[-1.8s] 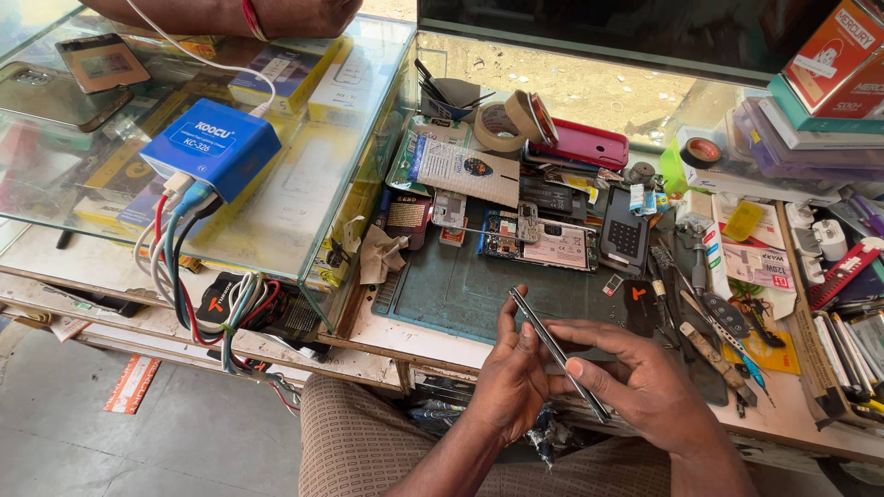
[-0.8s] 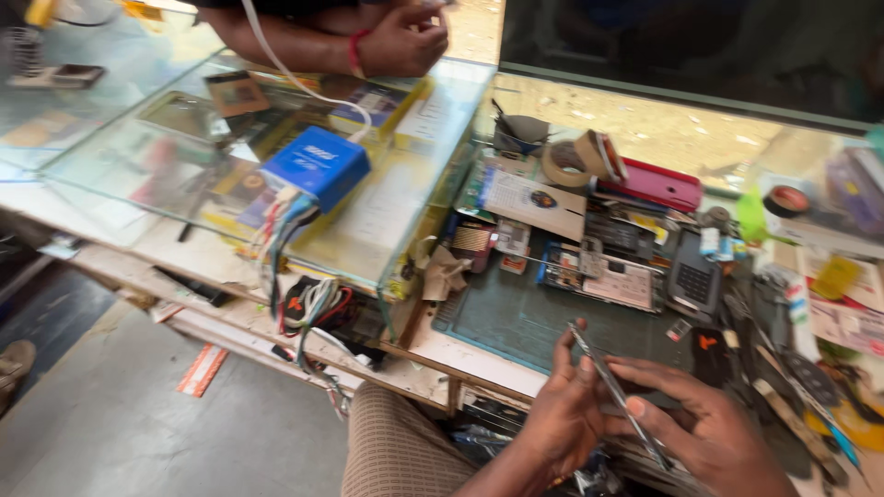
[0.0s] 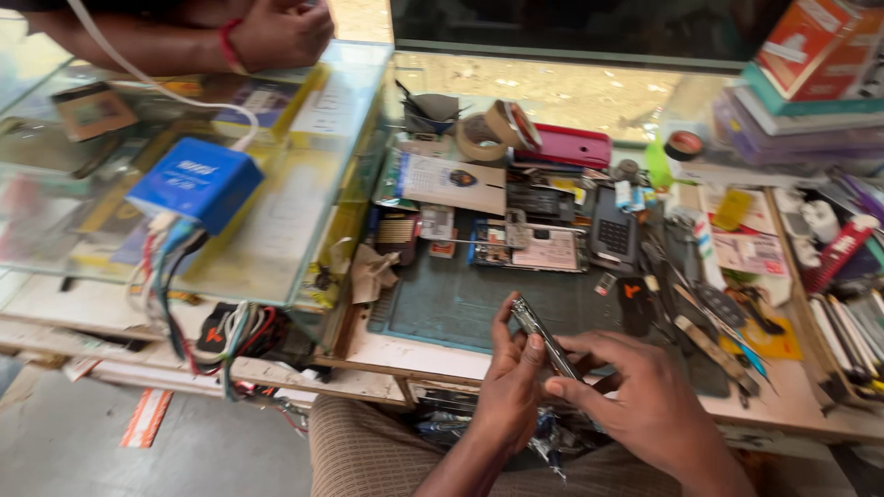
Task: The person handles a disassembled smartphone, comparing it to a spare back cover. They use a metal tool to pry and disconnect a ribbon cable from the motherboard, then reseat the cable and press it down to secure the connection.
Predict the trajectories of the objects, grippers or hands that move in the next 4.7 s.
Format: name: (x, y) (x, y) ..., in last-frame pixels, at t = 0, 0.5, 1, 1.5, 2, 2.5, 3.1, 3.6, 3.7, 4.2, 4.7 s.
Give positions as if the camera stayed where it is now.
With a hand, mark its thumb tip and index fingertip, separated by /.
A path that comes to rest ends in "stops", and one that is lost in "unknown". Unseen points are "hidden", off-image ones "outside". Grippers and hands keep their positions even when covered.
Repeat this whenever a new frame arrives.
opened smartphone with exposed battery: (555, 356) (590, 372) (608, 390) (604, 380) (596, 377) (603, 393) (574, 386) (556, 363) (559, 360) (554, 406) (559, 443)
narrow orange ribbon cable: hidden (598, 377) hidden hidden hidden hidden (581, 389) (567, 362) (570, 359) (560, 412) (566, 450)
wide orange ribbon cable marked 2: hidden (585, 380) hidden hidden hidden hidden (567, 394) (553, 369) (555, 366) (550, 403) (554, 430)
left hand: (534, 334)/(513, 298) (560, 351)/(538, 307) (591, 359)/(585, 289) (587, 344)/(580, 311) (579, 344)/(573, 309) (568, 351)/(560, 283) (540, 342)/(554, 341) (500, 325)/(522, 326) (493, 326)/(517, 328) (492, 391)/(504, 377) (557, 436)/(558, 422)
right hand: (554, 383)/(564, 340) (606, 366)/(596, 352) (624, 373)/(593, 361) (619, 376)/(569, 363) (609, 377)/(561, 364) (619, 373)/(586, 362) (591, 390)/(578, 365) (619, 395)/(597, 366) (610, 399)/(592, 361) (594, 406)/(588, 370) (584, 432)/(575, 388)

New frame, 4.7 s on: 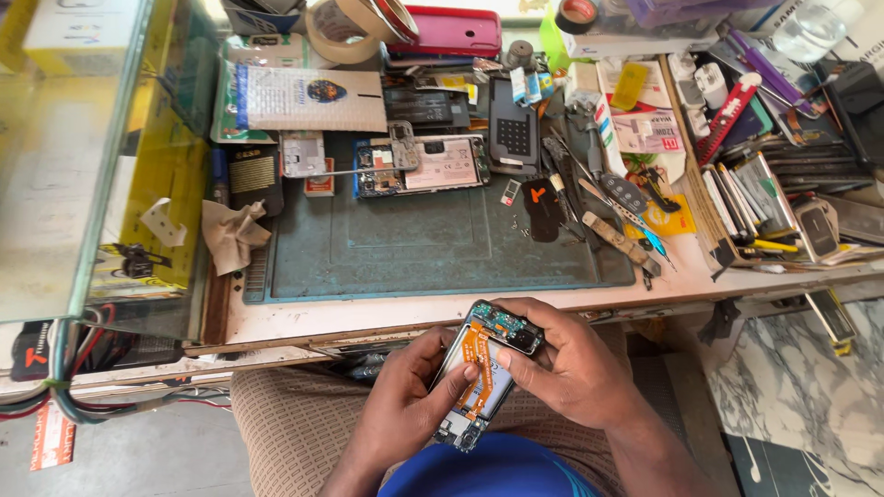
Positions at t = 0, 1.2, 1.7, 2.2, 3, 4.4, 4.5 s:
right hand: (504, 358)/(492, 312) (498, 342)/(491, 325) (497, 341)/(489, 322) (494, 338)/(483, 325) stops

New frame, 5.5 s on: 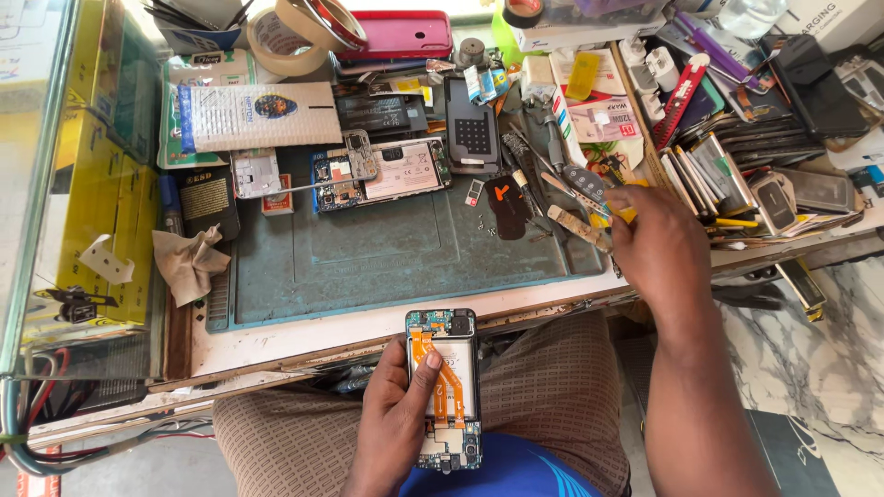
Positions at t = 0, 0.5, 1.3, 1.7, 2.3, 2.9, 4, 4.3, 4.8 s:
opened smartphone with exposed battery: (443, 389) (443, 389) (446, 384) (446, 387) (451, 387) (451, 388) (453, 393) (452, 397) (454, 406)
thin metal pry tool: (583, 200) (561, 195) (540, 319) (533, 329) (522, 337) (542, 346) (495, 337) (498, 337) (530, 346)
narrow orange ribbon cable: (454, 382) (454, 381) (455, 377) (457, 379) (458, 379) (459, 379) (462, 396) stops
wide orange ribbon cable marked 2: (439, 387) (439, 386) (439, 379) (441, 382) (445, 382) (444, 382) (442, 387) (442, 392) (448, 405)
left hand: (432, 357)/(440, 337) (435, 356)/(439, 336) (427, 353)/(440, 339) (428, 355)/(441, 339) (432, 355)/(446, 344) (418, 353)/(440, 341) (448, 372)/(446, 354) (444, 373)/(445, 353) (432, 377)/(448, 366)
right hand: (616, 222)/(613, 195) (564, 197)/(572, 184) (502, 338)/(503, 329) (482, 358)/(482, 345) (470, 353)/(475, 344) (490, 357)/(487, 344) (451, 346)/(451, 325) (457, 343)/(453, 324) (470, 353)/(486, 342)

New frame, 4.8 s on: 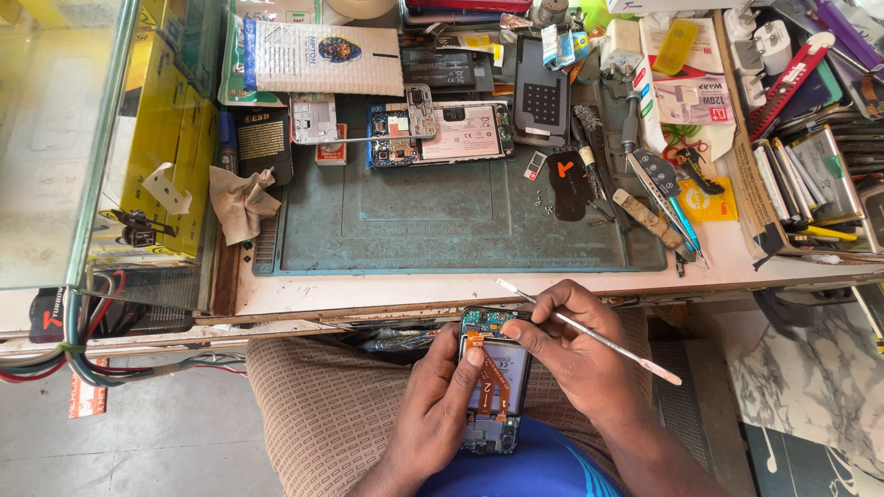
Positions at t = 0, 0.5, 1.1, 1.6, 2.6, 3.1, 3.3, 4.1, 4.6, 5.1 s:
opened smartphone with exposed battery: (493, 381) (491, 389) (490, 393) (486, 396) (484, 394) (487, 391) (486, 394) (462, 383) (443, 400) (435, 408)
thin metal pry tool: (588, 331) (592, 345) (577, 345) (569, 344) (565, 350) (593, 355) (655, 267) (659, 228) (662, 201) (662, 201)
narrow orange ribbon cable: (501, 378) (502, 387) (501, 393) (498, 394) (495, 394) (499, 392) (498, 393) (475, 383) (452, 397) (447, 401)
wide orange ribbon cable marked 2: (488, 378) (487, 387) (486, 395) (484, 396) (480, 395) (482, 392) (481, 393) (459, 384) (439, 399) (431, 406)
left hand: (476, 348)/(492, 340) (477, 353)/(486, 341) (467, 347)/(476, 352) (470, 348)/(467, 337) (464, 355)/(466, 326) (484, 384)/(490, 359) (481, 386)/(487, 359) (457, 369)/(499, 352) (434, 386)/(450, 325) (422, 387)/(462, 351)
right hand: (515, 330)/(533, 321) (513, 339)/(539, 334) (506, 340)/(529, 340) (504, 343)/(525, 336) (502, 342)/(522, 339) (545, 319)/(541, 309) (626, 250)/(624, 251) (660, 435)/(630, 430) (680, 457)/(656, 448) outside

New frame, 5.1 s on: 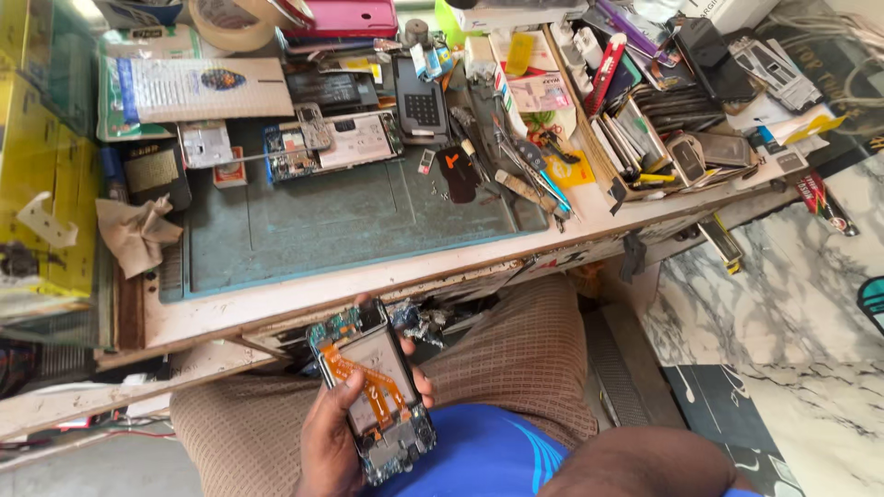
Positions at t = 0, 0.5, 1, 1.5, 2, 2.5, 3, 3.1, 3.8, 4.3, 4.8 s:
opened smartphone with exposed battery: (372, 391) (344, 362) (335, 337) (344, 329) (339, 324) (339, 326) (336, 340) (335, 341) (407, 397) stops
narrow orange ribbon cable: (383, 382) (353, 349) (340, 338) (349, 332) (340, 323) (345, 320) (359, 195) (365, 197) (365, 206) stops
wide orange ribbon cable marked 2: (367, 389) (339, 358) (328, 349) (336, 341) (331, 333) (328, 329) (321, 342) (318, 342) (395, 384) stops
left hand: (354, 371)/(390, 335) (325, 338)/(339, 288) (349, 333)/(347, 291) (357, 325)/(356, 286) (353, 318)/(348, 283) (350, 313)/(343, 283) (332, 323)/(338, 297) (328, 325)/(335, 298) (408, 375)/(420, 352) (401, 366)/(404, 340) (412, 368)/(406, 348)
right hand: (549, 397)/(537, 389) (419, 383)/(414, 367) (392, 349)/(400, 342) (393, 339)/(402, 330) (391, 333)/(390, 315) (387, 324)/(396, 313) (399, 193)/(413, 191) (394, 197)/(406, 192) (403, 336)/(387, 311) (402, 349)/(391, 321) (389, 355)/(393, 336)

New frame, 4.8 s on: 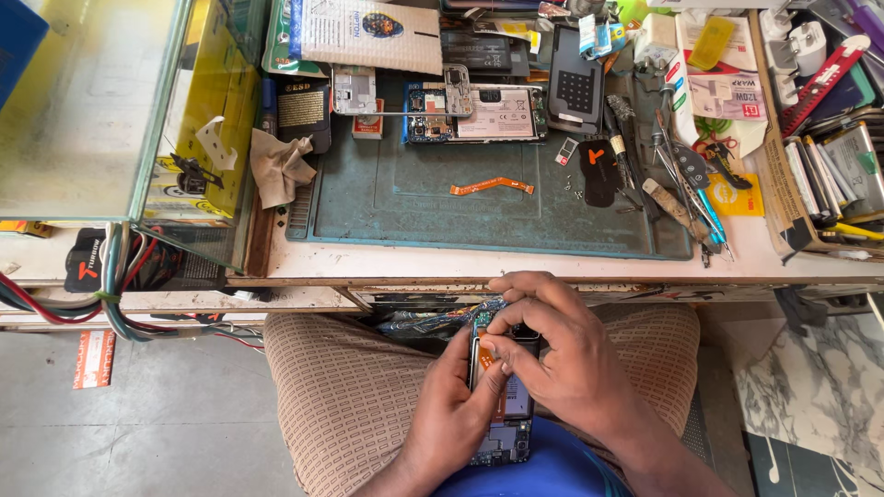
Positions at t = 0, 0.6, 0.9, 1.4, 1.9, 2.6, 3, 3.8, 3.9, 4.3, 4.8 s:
wide orange ribbon cable marked 2: (492, 370) (498, 373) (496, 378) (499, 374) (500, 376) (494, 374) (497, 375) (504, 383) (505, 386) (506, 405) (529, 429)
left hand: (505, 362)/(501, 339) (513, 369)/(502, 352) (513, 367)/(505, 351) (513, 365)/(504, 348) (515, 367)/(503, 352) (505, 358)/(507, 330) (502, 359)/(503, 325) (478, 356)/(497, 320) (467, 346)/(496, 323) (507, 373)/(505, 328) (523, 392)/(509, 336)
right hand: (491, 343)/(500, 326) (498, 342)/(506, 325) (493, 339)/(504, 320) (499, 343)/(509, 327) (498, 337)/(510, 324) (511, 326)/(505, 301) (506, 331)/(502, 304) (508, 375)/(512, 358) (509, 395)/(513, 379) (535, 378)/(534, 358) (511, 342)/(512, 309)

